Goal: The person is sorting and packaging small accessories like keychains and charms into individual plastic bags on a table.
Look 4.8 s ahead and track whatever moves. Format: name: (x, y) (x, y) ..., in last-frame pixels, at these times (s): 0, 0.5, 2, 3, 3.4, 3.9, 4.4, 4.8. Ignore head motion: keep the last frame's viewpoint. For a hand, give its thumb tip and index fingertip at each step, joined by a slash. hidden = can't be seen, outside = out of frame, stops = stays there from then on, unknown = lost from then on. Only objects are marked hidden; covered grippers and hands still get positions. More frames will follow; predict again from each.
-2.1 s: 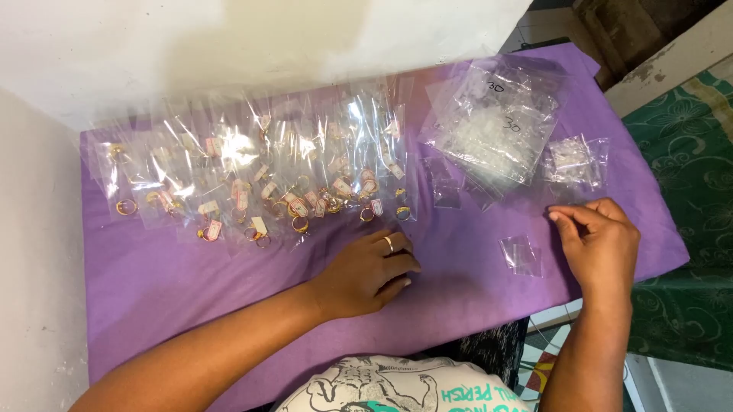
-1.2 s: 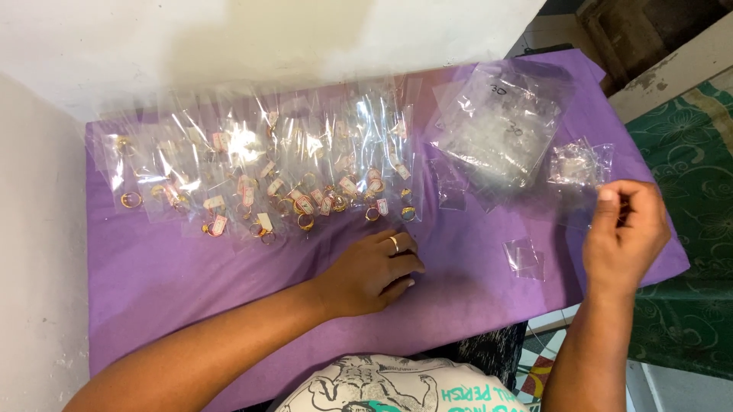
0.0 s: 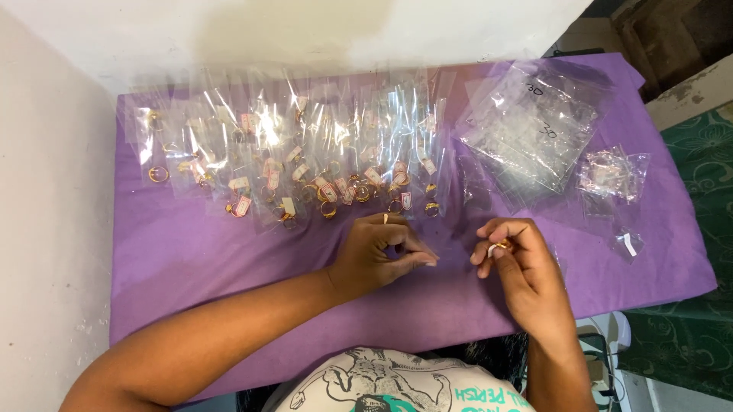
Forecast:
gold ring with white tag: (499, 246) (481, 254) (455, 245) (441, 258) (439, 256) stops
right hand: (499, 246)/(491, 243) (479, 260)/(482, 238) (462, 243)/(467, 250) (447, 248)/(450, 245) (471, 251)/(447, 254) (468, 248)/(448, 257) (476, 253)/(447, 258) (451, 273)/(444, 256)

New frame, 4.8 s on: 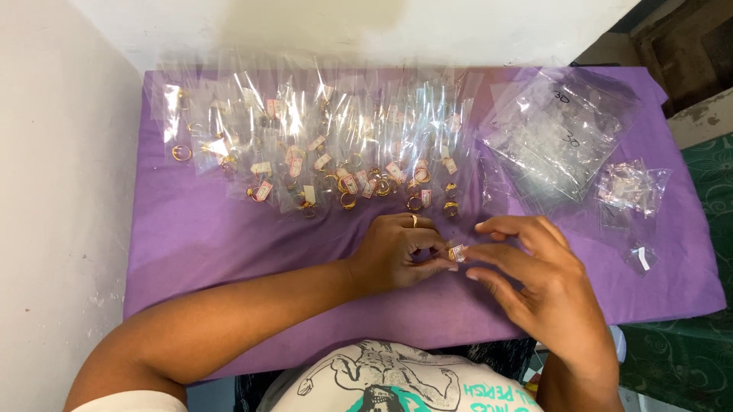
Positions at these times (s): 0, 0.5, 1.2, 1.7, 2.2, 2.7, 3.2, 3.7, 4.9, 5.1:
gold ring with white tag: (455, 253) (453, 252) (450, 252) (448, 252) (440, 239) (408, 185) (194, 154) (227, 180) (318, 150) (340, 143)
small clear plastic sleeve: (449, 252) (449, 251) (450, 249) (452, 251) (445, 234) (397, 185) (194, 153) (218, 166) (341, 123) (341, 123)
left hand: (458, 269)/(450, 257) (457, 268)/(455, 251) (458, 270)/(459, 244) (458, 273)/(452, 246) (452, 251)/(448, 233) (417, 180)/(413, 171) (218, 151)/(210, 153) (244, 190)/(220, 158) (343, 189)/(339, 144) (423, 204)/(417, 137)
right hand: (471, 272)/(465, 254) (465, 275)/(459, 246) (468, 269)/(452, 253) (478, 255)/(467, 249) (481, 265)/(508, 219) (457, 259)/(464, 225) (449, 262)/(449, 235) (448, 262)/(446, 237) (461, 265)/(454, 249) (495, 264)/(495, 244)

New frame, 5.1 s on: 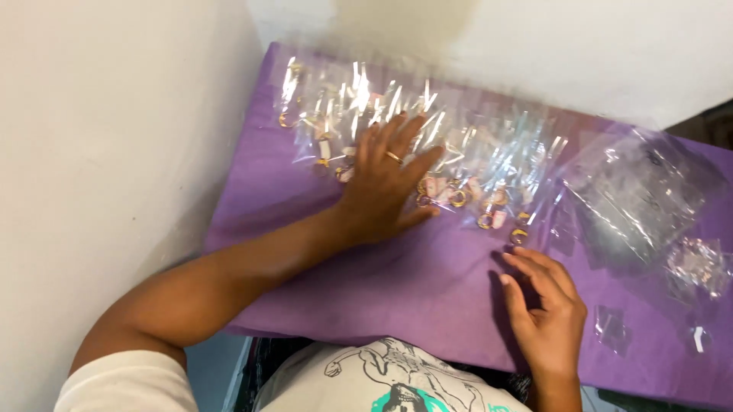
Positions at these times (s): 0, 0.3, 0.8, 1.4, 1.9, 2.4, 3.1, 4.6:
bunch of earring cards and rings: hidden hidden hidden (535, 264) (535, 264) (535, 264) (496, 242) (437, 269)
left hand: (441, 213)/(440, 149) (464, 231)/(487, 169) (465, 232)/(499, 199) (463, 229)/(490, 196) (435, 255)/(460, 223) (477, 303)/(515, 252) (476, 300)/(501, 253) (426, 246)/(445, 237)
right hand: (508, 275)/(509, 256) (536, 280)/(553, 255) (509, 288)/(537, 246) (494, 290)/(517, 245) (595, 282)/(589, 275) (570, 254)/(574, 236) (505, 250)/(510, 219) (467, 255)/(449, 232)

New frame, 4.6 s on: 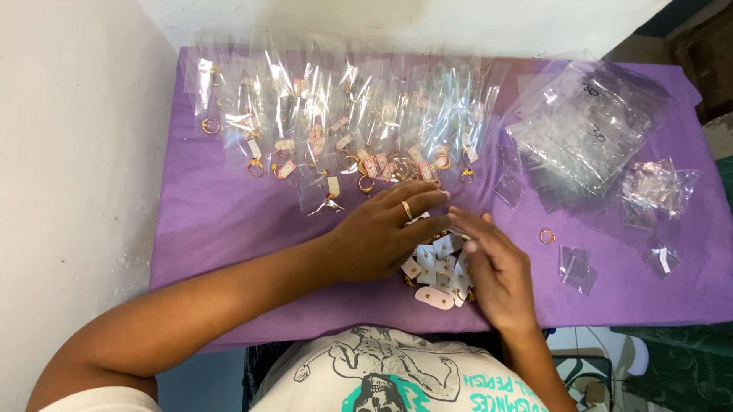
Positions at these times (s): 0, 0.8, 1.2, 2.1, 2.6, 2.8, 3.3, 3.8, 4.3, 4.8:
small clear plastic sleeve: hidden (508, 221) (476, 229) (461, 216) (423, 217) (415, 212) (415, 209) (418, 209) (431, 216) (435, 237)
gold band ring: hidden hidden hidden hidden hidden hidden (478, 272) (495, 274) (492, 274) (479, 255)
gold ring: (546, 236) (522, 215) (492, 228) (525, 233) (546, 237) stops
left hand: (427, 232)/(447, 222) (429, 257)/(458, 230) (441, 252)/(439, 216) (418, 226)/(446, 208) (405, 210)/(412, 215) (404, 205)/(412, 207) (404, 204)/(412, 206) (406, 206)/(411, 208) (413, 210)/(416, 211) (423, 230)/(419, 231)
right hand: (471, 240)/(451, 216) (552, 223)/(550, 198) (524, 236)/(514, 228) (481, 238)/(486, 206) (441, 263)/(437, 245) (436, 261)/(433, 243) (470, 260)/(472, 255) (487, 270)/(489, 261) (480, 268)/(485, 255) (479, 265)/(488, 256)

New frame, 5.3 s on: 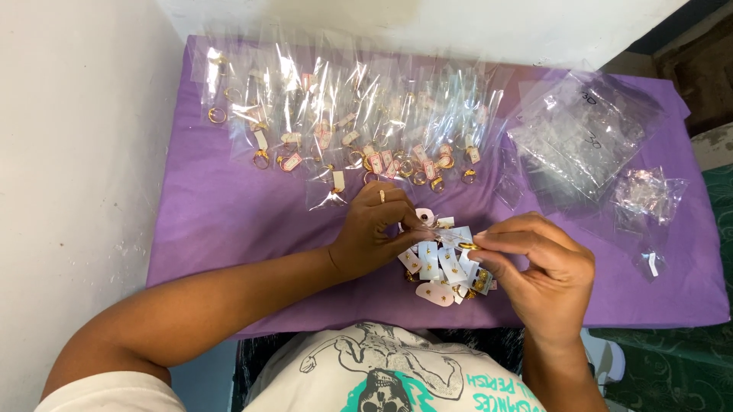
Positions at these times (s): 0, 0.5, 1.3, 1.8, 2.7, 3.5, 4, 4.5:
small clear plastic sleeve: (443, 236) (442, 234) (429, 226) (419, 202) (285, 180) (282, 183) stops
gold band ring: (467, 246) (451, 238) (437, 224) (377, 206) (282, 177) (277, 186) (274, 192) (274, 192)
left hand: (433, 236)/(414, 233) (433, 235)/(417, 232) (425, 221)/(432, 217) (418, 203)/(423, 197) (280, 176)/(252, 107) (349, 175)/(340, 121) (428, 262)/(438, 259) (416, 202)/(441, 198)
right hand: (469, 252)/(480, 241) (456, 245)/(467, 235) (492, 239)/(495, 235) (567, 233)/(570, 232) (565, 229)/(567, 224) (660, 257)/(646, 243) (594, 233)/(603, 223) (629, 222)/(633, 223)

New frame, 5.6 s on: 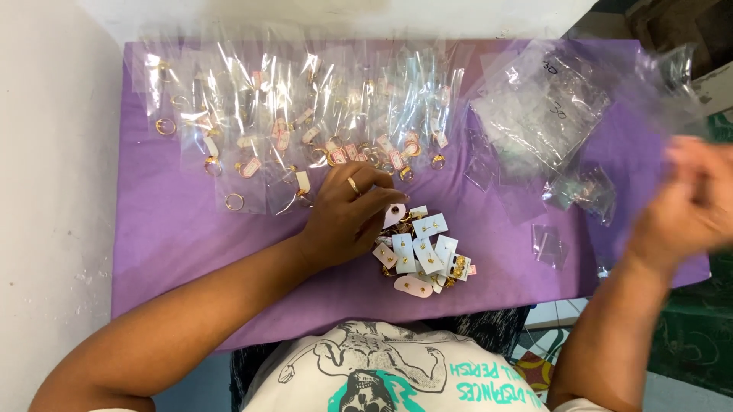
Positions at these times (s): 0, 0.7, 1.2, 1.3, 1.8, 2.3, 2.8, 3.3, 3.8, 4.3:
gold ring: hidden hidden hidden hidden hidden hidden (460, 222) (459, 220) (450, 222) (442, 217)
small clear plastic sleeve: hidden hidden (485, 205) (461, 216) (419, 230) (426, 221) (425, 224) (424, 224) (423, 221) (423, 217)
left hand: (374, 199)/(400, 199) (374, 199)/(400, 200) (397, 212)/(408, 191) (407, 229)/(411, 185) (409, 231)/(400, 226) (401, 218)/(394, 215) stops

